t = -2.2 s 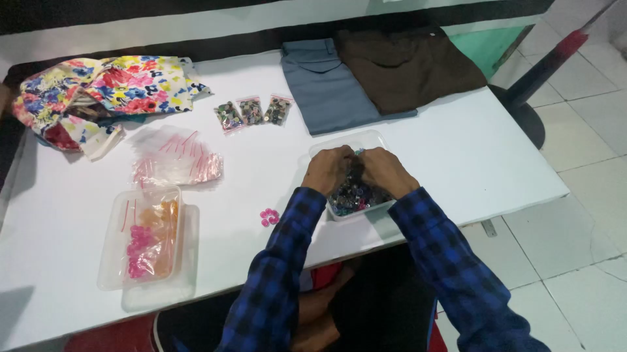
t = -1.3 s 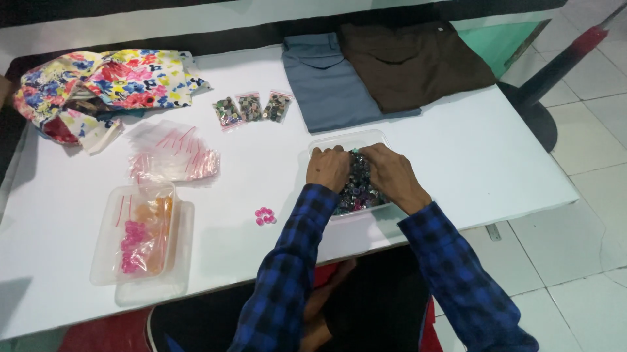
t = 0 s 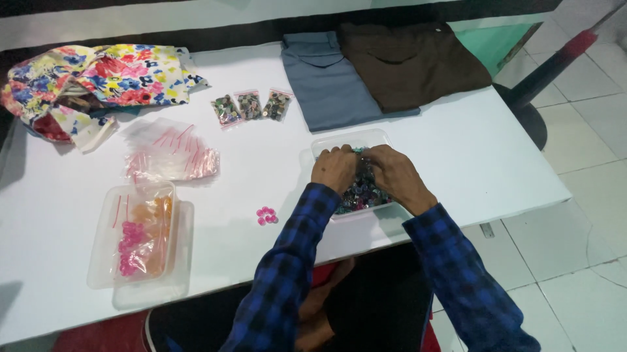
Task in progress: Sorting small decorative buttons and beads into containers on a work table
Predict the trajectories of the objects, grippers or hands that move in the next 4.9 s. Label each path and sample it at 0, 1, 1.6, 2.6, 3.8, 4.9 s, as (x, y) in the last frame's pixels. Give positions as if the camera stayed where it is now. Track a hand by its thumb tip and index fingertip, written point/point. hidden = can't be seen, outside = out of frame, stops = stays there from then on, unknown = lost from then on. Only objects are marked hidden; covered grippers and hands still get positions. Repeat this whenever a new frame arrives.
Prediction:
left hand: (348, 163)/(350, 166) (352, 164)/(353, 163) (352, 160)/(354, 159) (346, 165)/(348, 159) (354, 166)/(356, 159) (259, 236)/(254, 234)
right hand: (372, 162)/(361, 154) (390, 172)/(374, 157) (386, 164)/(376, 161) (376, 171)/(377, 170) (363, 163)/(359, 154) (267, 235)/(266, 229)

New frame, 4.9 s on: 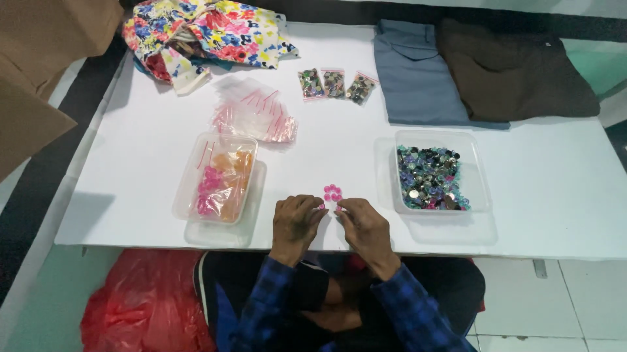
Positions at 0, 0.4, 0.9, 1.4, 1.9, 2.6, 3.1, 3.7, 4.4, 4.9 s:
small clear zip bag: hidden hidden hidden hidden hidden hidden hidden (342, 159) (318, 186) (327, 196)
left hand: (325, 209)/(322, 206) (331, 209)/(323, 194) (334, 206)/(325, 191) (319, 195)/(312, 183) (303, 165)/(274, 126) (299, 150)/(272, 133) (320, 162)/(272, 127) (316, 158)/(310, 145) (317, 191)/(310, 194) (340, 194)/(324, 190)
right hand: (337, 209)/(338, 204) (333, 209)/(341, 194) (333, 206)/(339, 190) (336, 201)/(340, 188) (269, 110)/(277, 95) (266, 104)/(263, 101) (278, 119)/(273, 111) (340, 136)/(331, 138) (336, 192)/(331, 188) (335, 191)/(332, 191)

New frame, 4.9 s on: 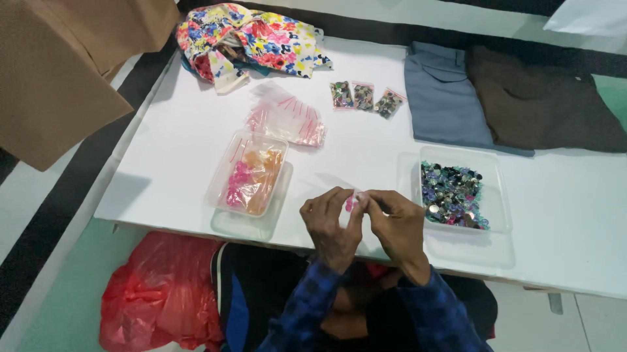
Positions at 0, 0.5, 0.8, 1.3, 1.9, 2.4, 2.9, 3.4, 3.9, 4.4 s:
small clear zip bag: (355, 198) (359, 196) (358, 189) (375, 202) (363, 215) (349, 216) (332, 200) (338, 203) (338, 196) (342, 199)
left hand: (367, 198)/(352, 192) (356, 194)/(358, 194) (353, 208)/(358, 196) (369, 215)/(379, 194) (356, 214)/(357, 210) (343, 211)/(350, 204) (324, 192)/(323, 188) (334, 193)/(336, 190) (334, 186)/(334, 183) (340, 190)/(339, 186)
right hand: (363, 194)/(361, 194) (367, 200)/(365, 183) (381, 205)/(359, 196) (382, 210)/(381, 212) (369, 217)/(370, 216) (363, 219)/(366, 214) (370, 205)/(360, 193) (370, 204)/(359, 197) (370, 194)/(367, 186) (349, 187)/(346, 175)

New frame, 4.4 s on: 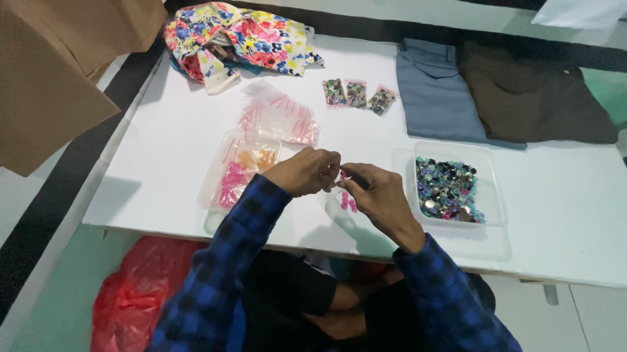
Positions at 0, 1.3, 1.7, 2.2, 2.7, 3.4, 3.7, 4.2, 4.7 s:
bunch of pink buttons: (348, 200) (348, 200) (349, 202) (348, 200) (345, 200) (345, 200) (345, 200) (345, 202) (325, 198)
left hand: (333, 185)/(332, 181) (327, 175)/(325, 179) (321, 178)/(320, 179) (325, 178)/(325, 178) (329, 184)/(329, 183) (331, 186)/(330, 185) (323, 182)/(321, 182) stops
right hand: (342, 181)/(339, 170) (357, 185)/(355, 174) (363, 200)/(357, 192) (360, 204)/(359, 201) (358, 189)/(357, 179) (345, 183)/(340, 164) (359, 180)/(352, 170) (364, 209)/(348, 194) (359, 191)/(358, 185)

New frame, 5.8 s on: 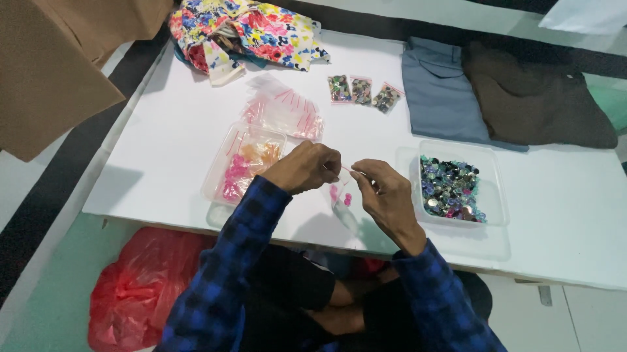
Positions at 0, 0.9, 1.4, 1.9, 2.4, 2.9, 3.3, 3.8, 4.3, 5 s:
small clear zip bag: (339, 189) (336, 187) (339, 189) (339, 189) (350, 191) (347, 199) (353, 186) (336, 178) (234, 172) (241, 171)
bunch of pink buttons: (334, 194) (333, 193) (336, 194) (335, 194) (349, 203) (346, 210) (352, 199) (321, 197) (222, 196) (228, 178)
left hand: (333, 179)/(332, 178) (328, 179)/(328, 177) (333, 178)/(332, 180) (337, 178)/(335, 176) (352, 186)/(340, 179) (356, 192)/(350, 183) (355, 192)/(347, 174) (325, 178)/(323, 173) (256, 151)/(251, 137) (247, 165)/(244, 151)
right hand: (353, 172)/(352, 168) (358, 179)/(354, 168) (353, 173)/(345, 168) (346, 188)/(351, 155) (366, 188)/(361, 158) (360, 187)/(353, 185) (371, 175)/(365, 173) (352, 177)/(357, 153) (276, 185)/(272, 167) (251, 193)/(256, 181)

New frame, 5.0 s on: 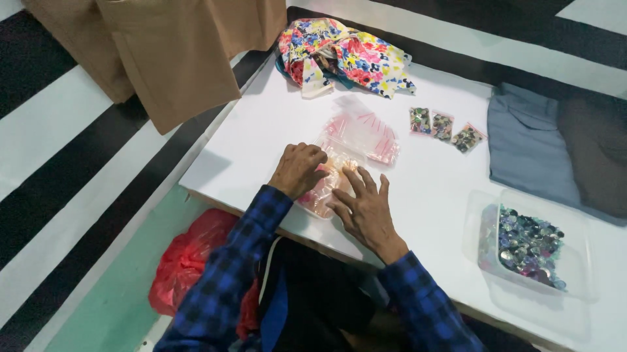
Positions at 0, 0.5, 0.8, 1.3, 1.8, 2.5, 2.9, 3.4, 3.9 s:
left hand: (324, 175)/(325, 162) (310, 182)/(309, 172) (310, 182)/(309, 172) (309, 181)/(309, 171) (320, 177)/(311, 157) (536, 256)/(547, 249) (518, 268)/(525, 241) (523, 236)/(527, 225) (525, 240)/(534, 242)
right hand: (328, 202)/(334, 193) (321, 221)/(328, 194) (321, 225)/(329, 195) (324, 226)/(329, 199) (327, 235)/(336, 187) (587, 250)/(570, 239) (552, 256)/(542, 252) (563, 236)/(552, 229) (566, 248)/(565, 235)

